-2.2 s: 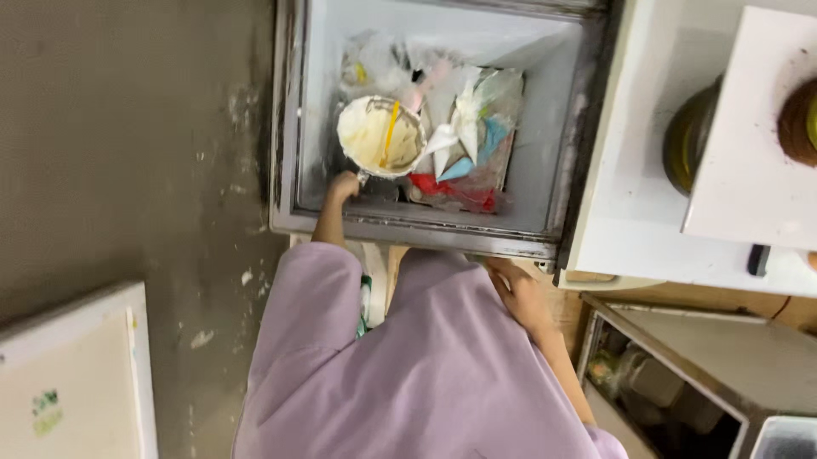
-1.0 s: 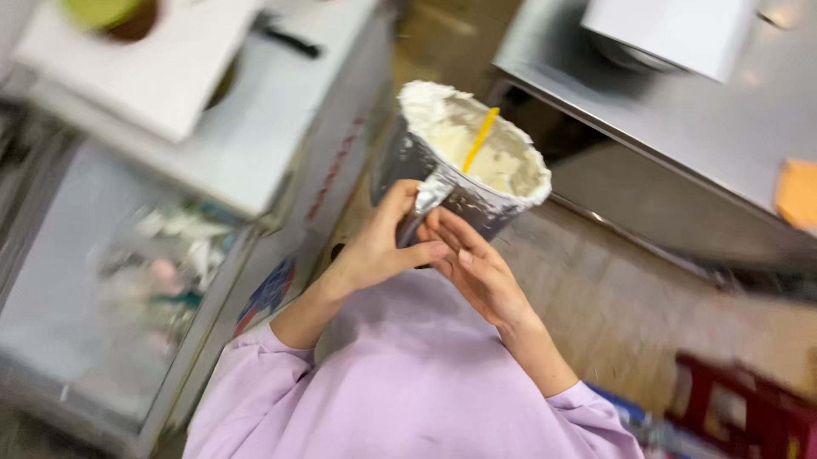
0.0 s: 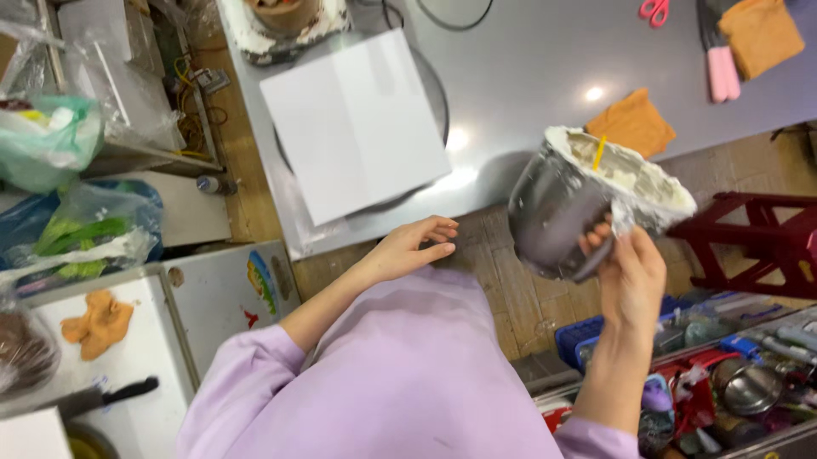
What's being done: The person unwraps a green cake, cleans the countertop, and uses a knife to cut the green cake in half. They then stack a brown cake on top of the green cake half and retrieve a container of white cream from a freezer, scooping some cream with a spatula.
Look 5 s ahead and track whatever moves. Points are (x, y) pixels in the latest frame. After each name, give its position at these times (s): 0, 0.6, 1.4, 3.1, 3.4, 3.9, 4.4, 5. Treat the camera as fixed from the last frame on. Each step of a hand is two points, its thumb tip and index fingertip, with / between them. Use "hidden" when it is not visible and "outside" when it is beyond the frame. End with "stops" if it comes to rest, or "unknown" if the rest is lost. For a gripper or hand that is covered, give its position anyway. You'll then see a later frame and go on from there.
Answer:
metal mixing bowl of white cream: (594, 204) outside (492, 40) stops
left hand: (449, 248)/(452, 225) (443, 192)/(433, 175) (310, 351)/(298, 339) outside outside outside (300, 366)/(287, 334) (343, 210)/(341, 180)
right hand: (624, 234)/(613, 220) (528, 111)/(526, 101) (348, 242)/(340, 233) outside outside (255, 454)/(240, 455) (309, 353)/(299, 346) (403, 261)/(402, 248)

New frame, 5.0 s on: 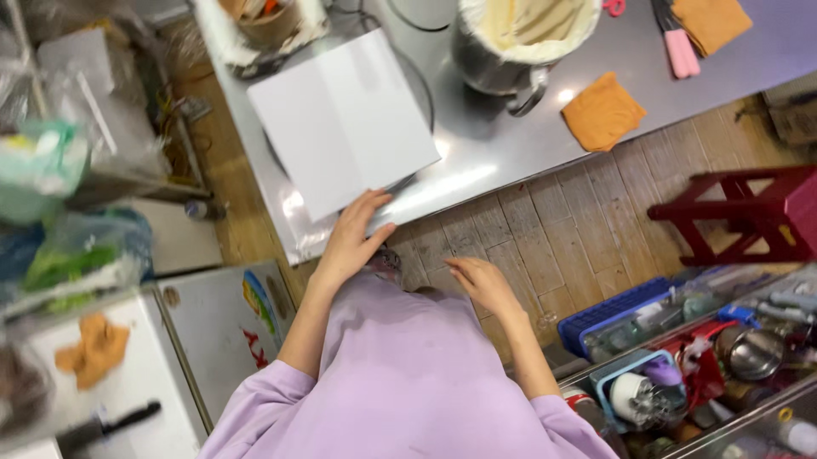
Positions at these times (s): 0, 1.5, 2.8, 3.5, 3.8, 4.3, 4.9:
metal mixing bowl of white cream: (521, 38) outside outside outside outside outside outside
pink-handled metal icing spatula: (666, 23) outside outside outside outside outside outside
left hand: (394, 227)/(387, 197) (474, 54)/(471, 38) (467, 18)/(463, 3) (461, 27)/(461, 6) (455, 24)/(455, 2) (461, 29)/(459, 9) (513, 68)/(495, 55)
right hand: (453, 270)/(449, 257) (662, 36)/(667, 28) (609, 69)/(610, 36) outside outside outside (654, 37)/(644, 14)

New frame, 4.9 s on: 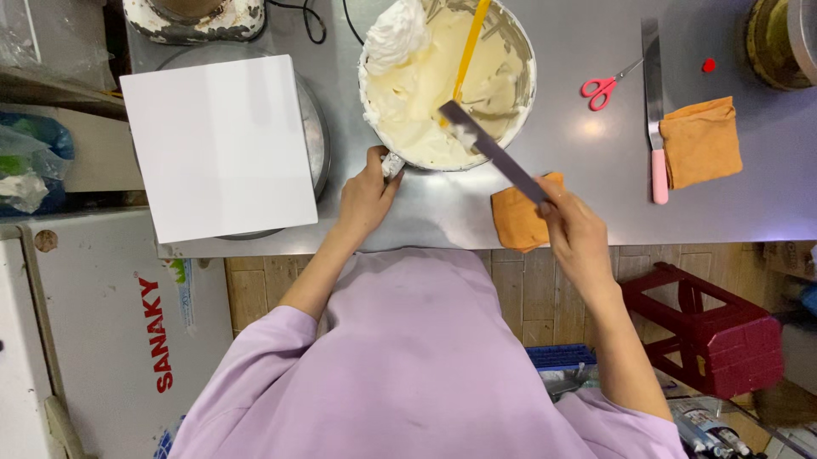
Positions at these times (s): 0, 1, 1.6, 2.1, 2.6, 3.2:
metal mixing bowl of white cream: (447, 82) (440, 67) (466, 71) (490, 87) stops
pink-handled metal icing spatula: (513, 171) outside (595, 109) (564, 176) (515, 176) (290, 193)
left hand: (399, 174)/(383, 152) (414, 178)/(390, 151) (443, 192)/(421, 167) (431, 235)/(426, 189) (295, 282)/(304, 261) (192, 199)/(170, 176)
right hand: (545, 208)/(538, 179) (654, 29)/(621, 13) (628, 100)/(631, 90) (590, 183)/(591, 184) (531, 184)/(531, 191) (330, 239)/(316, 208)

